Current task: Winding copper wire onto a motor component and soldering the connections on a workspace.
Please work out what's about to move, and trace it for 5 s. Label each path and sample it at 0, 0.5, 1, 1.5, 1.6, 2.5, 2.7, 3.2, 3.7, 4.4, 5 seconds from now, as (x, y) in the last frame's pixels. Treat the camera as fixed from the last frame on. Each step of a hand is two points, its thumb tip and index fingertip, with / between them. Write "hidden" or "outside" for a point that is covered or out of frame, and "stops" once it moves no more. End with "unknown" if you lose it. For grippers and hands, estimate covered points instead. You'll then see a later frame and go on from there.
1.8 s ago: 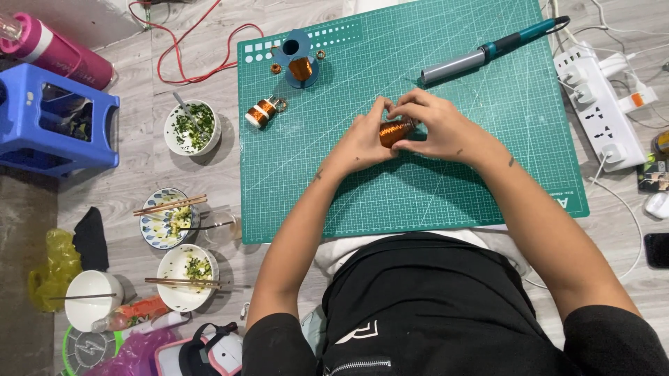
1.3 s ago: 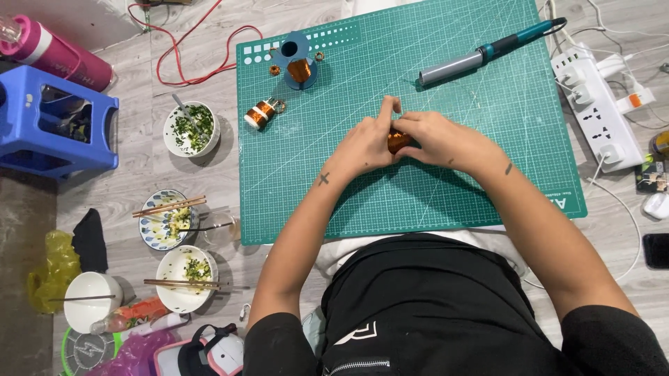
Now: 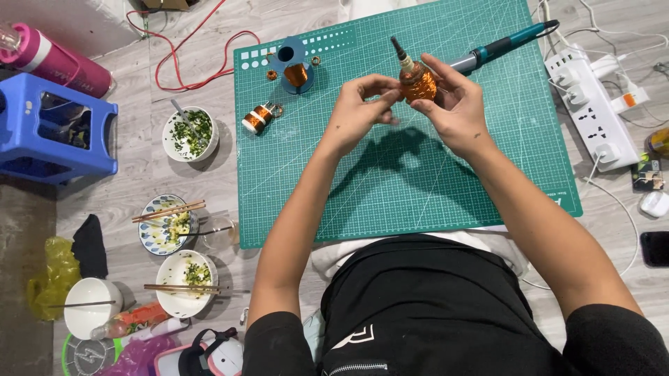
copper-wound motor armature: (417, 82) (429, 89) (438, 87) (444, 84) (448, 80) (423, 103) (418, 109) (420, 108) (433, 97) (421, 107) (424, 107)
left hand: (400, 92)/(405, 87) (406, 90)/(403, 101) (391, 106)/(391, 112) (328, 125)/(328, 129) (312, 133)/(311, 139) (398, 120)/(392, 103) (394, 130)/(388, 108) (393, 133)/(385, 108) (396, 126)/(384, 106) (393, 128)/(383, 108) (401, 127)/(389, 108)
right hand: (410, 101)/(422, 56) (409, 99)/(410, 72) (412, 96)/(423, 85) (420, 92)/(429, 81) (424, 88)/(434, 77) (401, 114)/(409, 98) (399, 122)/(402, 105) (397, 121)/(406, 105) (413, 108)/(420, 95) (394, 118)/(408, 102) (397, 119)/(410, 99)

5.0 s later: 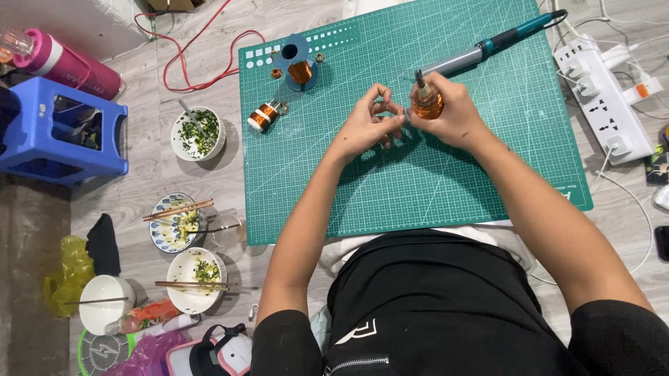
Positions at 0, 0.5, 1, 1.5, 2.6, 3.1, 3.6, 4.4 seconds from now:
copper-wound motor armature: (426, 101) (417, 113) (421, 118) (424, 114) (370, 91) (413, 131) (389, 98) (389, 105)
left hand: (404, 122)/(391, 103) (409, 125)/(411, 86) (417, 136)/(415, 103) (411, 132)/(414, 104) (375, 104)/(360, 79) (407, 147)/(404, 110) (391, 114)/(385, 80) (391, 123)/(386, 87)
right hand: (400, 115)/(412, 94) (406, 128)/(402, 102) (417, 132)/(411, 91) (414, 129)/(411, 86) (394, 129)/(387, 135) (416, 95)/(408, 100) (410, 117)/(413, 120) (414, 111)/(411, 116)

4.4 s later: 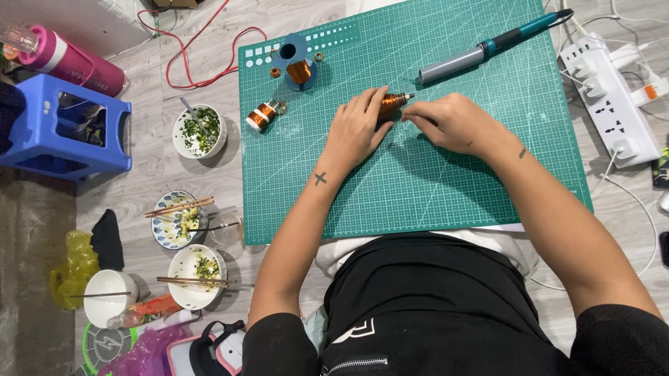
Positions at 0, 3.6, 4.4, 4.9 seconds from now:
copper-wound motor armature: (388, 106) (361, 51) stops
gray plastic tube: hidden (465, 62) (437, 80) (438, 75)
teal soldering iron: (503, 42) (503, 42) (514, 41) (519, 39)
left hand: (389, 123)/(385, 87) (466, 68)/(460, 48) (486, 51)/(492, 42) (473, 87)/(473, 74)

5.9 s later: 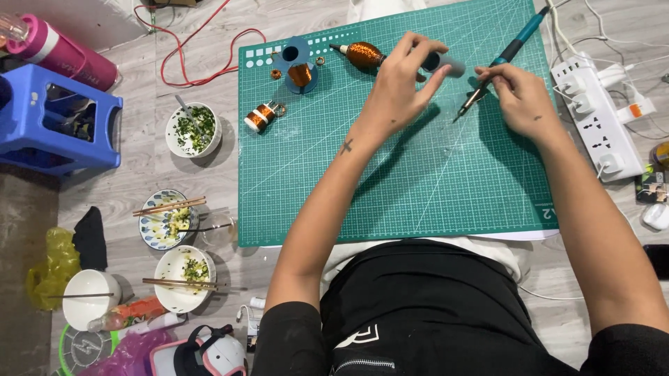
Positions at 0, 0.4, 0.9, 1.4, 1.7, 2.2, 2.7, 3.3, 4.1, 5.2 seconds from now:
gray plastic tube: (443, 65) (397, 108) (406, 146) (398, 156) (380, 171) (359, 163) (365, 135) (364, 121) (368, 124) (375, 148)
left hand: (448, 70)/(445, 52) (384, 126)/(387, 97) (420, 167)/(419, 150) (409, 171)/(416, 155) (391, 184)/(395, 175) (365, 179)/(367, 166) (372, 147)/(372, 139) (368, 129)/(367, 121) (372, 125)/(375, 113) (384, 165)/(378, 142)
right hand: (494, 77)/(479, 79) (533, 66)/(517, 64) (486, 141)/(489, 141) (445, 133)/(436, 133) (434, 159)/(436, 180) (367, 154)/(367, 148) (387, 139)/(378, 139) (380, 142)/(377, 141) (387, 137)/(385, 135) (389, 144)/(378, 140)

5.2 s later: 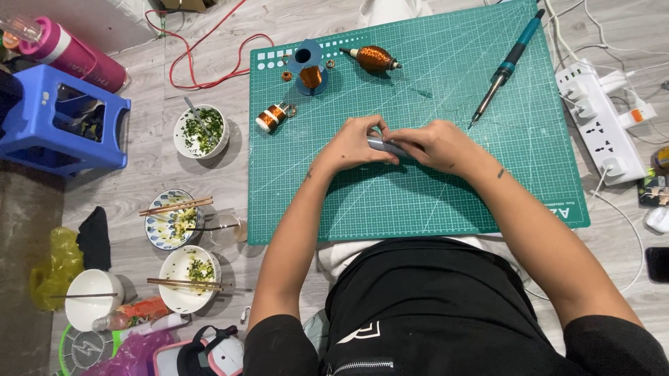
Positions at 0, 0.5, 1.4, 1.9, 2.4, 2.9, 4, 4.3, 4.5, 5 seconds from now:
gray plastic tube: (387, 146) (389, 143) (401, 147) (384, 119) (385, 117) (386, 129) (394, 134) (399, 144) (411, 150) (415, 150)
thin copper wire strand: hidden hidden (399, 139) (385, 127) (385, 129) hidden (400, 135) (404, 144) (409, 146) (412, 148)
left hand: (395, 164)/(389, 141) (398, 161)/(391, 138) (409, 162)/(399, 135) (392, 134)/(378, 114) (381, 115)/(379, 110) (392, 139)/(383, 125) (396, 143)/(394, 129) (401, 156)/(398, 141) (408, 163)/(404, 145) (412, 164)/(403, 142)
right hand: (401, 143)/(389, 139) (402, 140)/(398, 135) (402, 133)/(393, 129) (398, 143)/(389, 144) (398, 139)/(392, 143) (404, 133)/(403, 133) (413, 141)/(403, 150) (417, 140)/(408, 150) (420, 129)/(409, 136) (416, 133)/(403, 144)

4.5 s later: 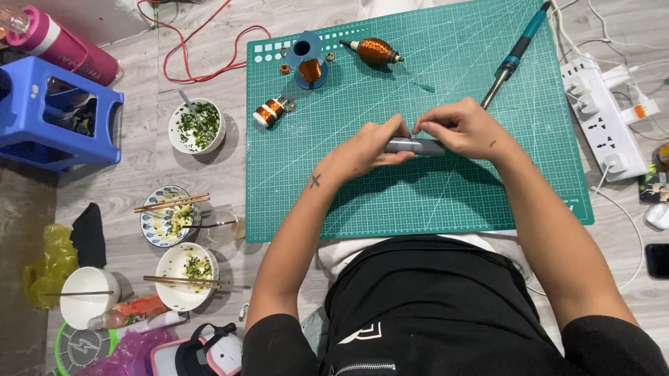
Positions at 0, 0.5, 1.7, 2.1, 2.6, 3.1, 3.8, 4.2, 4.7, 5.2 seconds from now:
gray plastic tube: (414, 146) (418, 146) (436, 181) (408, 165) (423, 183) (399, 109) (421, 127) (401, 117) (422, 126) (399, 107)
thin copper wire strand: (412, 142) (414, 144) (429, 180) (405, 167) (420, 180) (397, 114) (411, 125) (396, 120) (410, 126) (394, 111)
left hand: (411, 160)/(407, 141) (415, 160)/(406, 138) (429, 194)/(420, 170) (403, 178)/(397, 161) (416, 197)/(411, 180) (394, 128)/(386, 110) (407, 141)/(404, 123) (391, 131)/(390, 112) (410, 140)/(407, 119) (392, 123)/(391, 103)
right hand: (424, 125)/(412, 131) (419, 128)/(406, 139) (429, 161)/(420, 167) (433, 199)/(414, 194) (437, 164)/(419, 166) (418, 157)/(399, 160) (421, 116)/(405, 122) (416, 132)/(401, 134) (423, 125)/(411, 123) (413, 127)/(417, 135)

